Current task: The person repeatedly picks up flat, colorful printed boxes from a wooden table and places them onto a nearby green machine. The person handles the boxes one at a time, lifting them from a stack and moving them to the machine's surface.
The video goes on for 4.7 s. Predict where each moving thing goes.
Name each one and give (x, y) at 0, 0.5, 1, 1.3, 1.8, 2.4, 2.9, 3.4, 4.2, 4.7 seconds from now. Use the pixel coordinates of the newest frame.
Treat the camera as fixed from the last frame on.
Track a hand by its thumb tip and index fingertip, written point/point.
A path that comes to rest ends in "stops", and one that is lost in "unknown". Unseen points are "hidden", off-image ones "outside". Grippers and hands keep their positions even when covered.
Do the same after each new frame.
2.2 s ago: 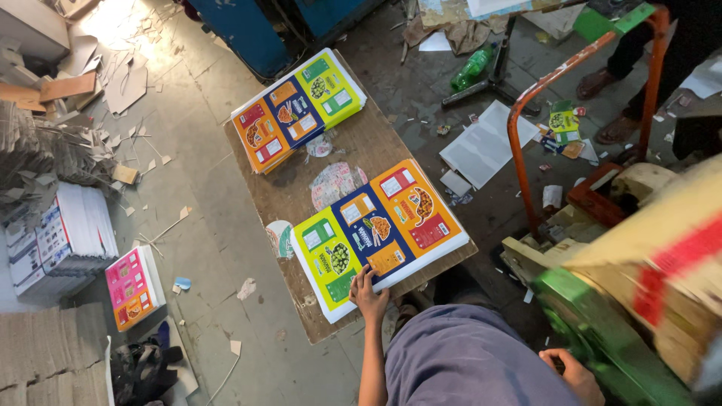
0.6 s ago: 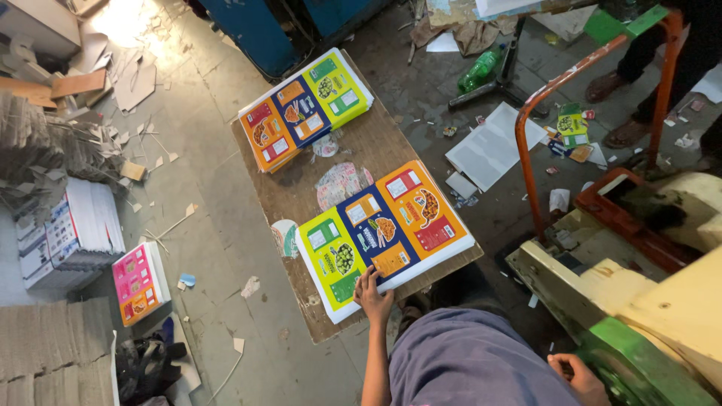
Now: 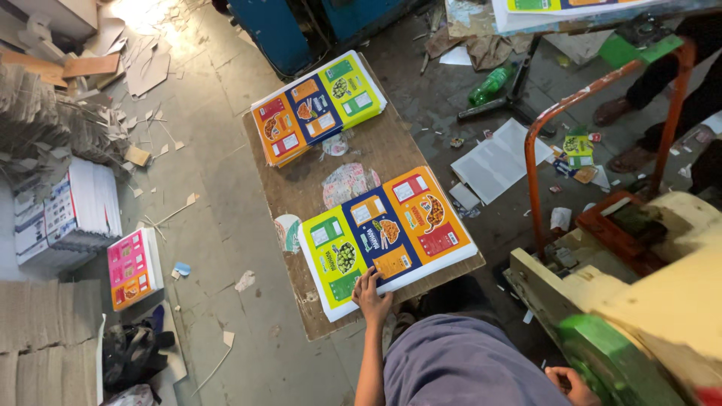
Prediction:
colorful printed box sheet: hidden (721, 216) (721, 216) hidden hidden hidden outside (406, 242) (393, 239) (401, 240)
left hand: (388, 292)/(380, 274) (387, 292)/(379, 275) (387, 294)/(380, 276) (389, 295)/(381, 277) (389, 297)/(380, 275) (488, 280)/(490, 260) (555, 269)/(548, 251) (332, 265)/(319, 252) (320, 260)/(303, 248) (447, 297)/(445, 272)
right hand: (538, 350)/(543, 353) (540, 357)/(545, 360) (538, 364)/(543, 368) (539, 376)/(546, 380) (539, 376)/(545, 373) (582, 389)/(594, 379) (617, 252)/(673, 265) (530, 296)/(506, 297) (483, 279)/(502, 272) (516, 320)/(529, 308)

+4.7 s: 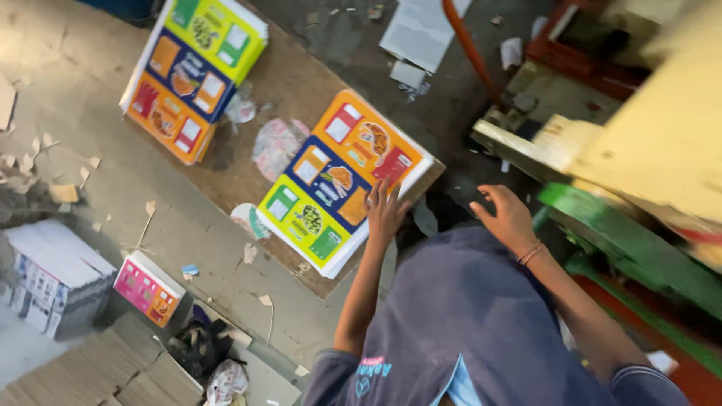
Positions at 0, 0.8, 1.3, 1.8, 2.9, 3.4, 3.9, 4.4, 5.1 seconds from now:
colorful printed box sheet: hidden (486, 47) (346, 181) (336, 185) (343, 192) (343, 192) hidden hidden hidden
colorful printed box sheet: hidden outside outside hidden outside (380, 129) (343, 199) (346, 195) (350, 191)
left hand: (409, 202)/(398, 181) (430, 154)/(422, 139) (302, 230)/(299, 227) (304, 228)/(279, 235) (501, 162)/(497, 137) (331, 198)/(322, 188) (293, 236)/(276, 231) (307, 234)/(281, 241) (395, 214)/(378, 190)
right hand: (472, 205)/(480, 187) (485, 157)/(454, 157) (435, 121)/(423, 128) (407, 147)/(418, 134) outside (494, 150)/(476, 154) (395, 153)/(404, 141) (401, 156)/(409, 130) outside

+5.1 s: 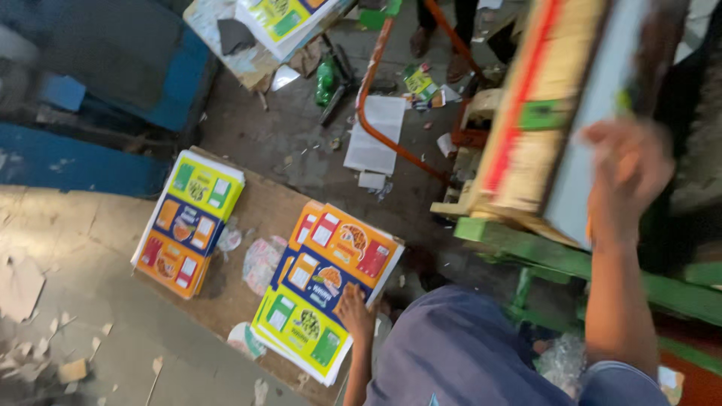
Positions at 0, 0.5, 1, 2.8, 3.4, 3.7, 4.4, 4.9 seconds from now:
colorful printed box sheet: hidden (408, 181) (317, 289) (315, 284) hidden hidden hidden hidden
colorful printed box sheet: hidden (537, 80) (537, 80) (423, 146) (329, 274) (322, 286) (322, 288) (314, 300)
left hand: (376, 301)/(355, 281) (372, 253)/(362, 243) (292, 336)/(275, 333) (401, 228)/(392, 213) (301, 326)/(289, 322) (294, 329)/(274, 334) (294, 336)/(277, 342) (352, 253)/(339, 246)
right hand: (593, 155)/(596, 136) (419, 234)/(412, 226) (375, 227)/(380, 220) (435, 208)/(410, 208) (387, 226)/(387, 223) (382, 238)/(391, 228) (382, 256)/(382, 229) (624, 72)/(670, 43)

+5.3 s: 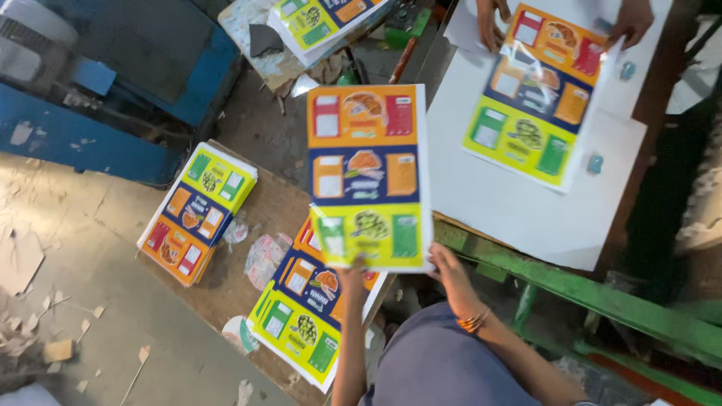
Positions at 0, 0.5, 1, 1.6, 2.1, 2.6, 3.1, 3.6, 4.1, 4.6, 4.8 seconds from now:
colorful printed box sheet: (367, 175) (327, 302) (322, 290) (323, 291) (307, 298) (307, 298) hidden hidden hidden hidden hidden
colorful printed box sheet: (539, 92) (539, 92) (539, 92) (539, 92) (539, 92) (401, 219) (314, 281) (327, 289) (318, 278) stops
colorful printed box sheet: hidden hidden hidden hidden hidden (528, 146) hidden hidden hidden (547, 139) (441, 182)
left hand: (363, 253)/(357, 245) (284, 350)/(279, 343) (280, 341)/(265, 339) (331, 379)/(299, 369) (326, 378)/(307, 373) (347, 272)/(338, 266) (283, 334)/(274, 334) (338, 384)/(356, 382) (316, 353)/(337, 339) (386, 282)/(397, 276) (387, 245)/(389, 237)
right hand: (446, 247)/(430, 245) (384, 244)/(387, 241) (399, 275)/(396, 241) (383, 264)/(378, 251) (602, 166)/(641, 155) (428, 253)/(427, 247) (391, 252)/(399, 250) (355, 277)/(357, 254) (272, 327)/(261, 296) (526, 121)/(528, 116) (439, 216)/(438, 211)

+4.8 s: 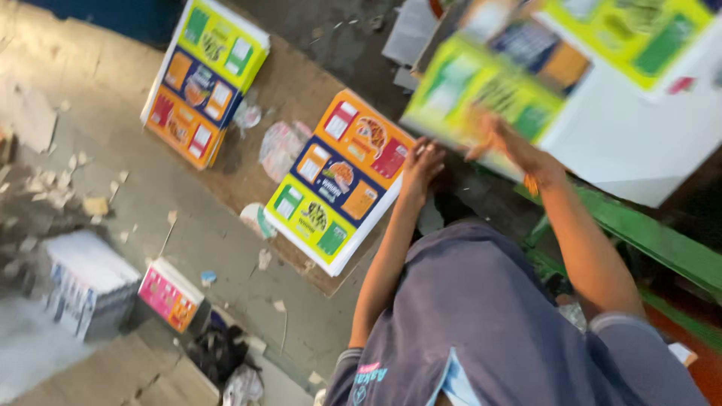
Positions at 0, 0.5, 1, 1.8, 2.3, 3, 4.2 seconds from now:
colorful printed box sheet: (508, 73) (353, 200) (341, 181) (343, 185) (343, 185) hidden hidden
colorful printed box sheet: (632, 25) hidden hidden hidden (510, 57) (336, 184) (368, 185)
left hand: (421, 147)/(423, 137) (291, 234)/(285, 228) (293, 226)/(269, 233) (367, 202)/(349, 196) (431, 134)/(420, 119) (284, 225)/(266, 224) outside
right hand: (493, 120)/(489, 111) (439, 144)/(415, 152) (409, 142)/(412, 132) (500, 206)/(503, 176) (467, 146)/(474, 125) (413, 151)/(418, 136) (623, 182)/(655, 155)

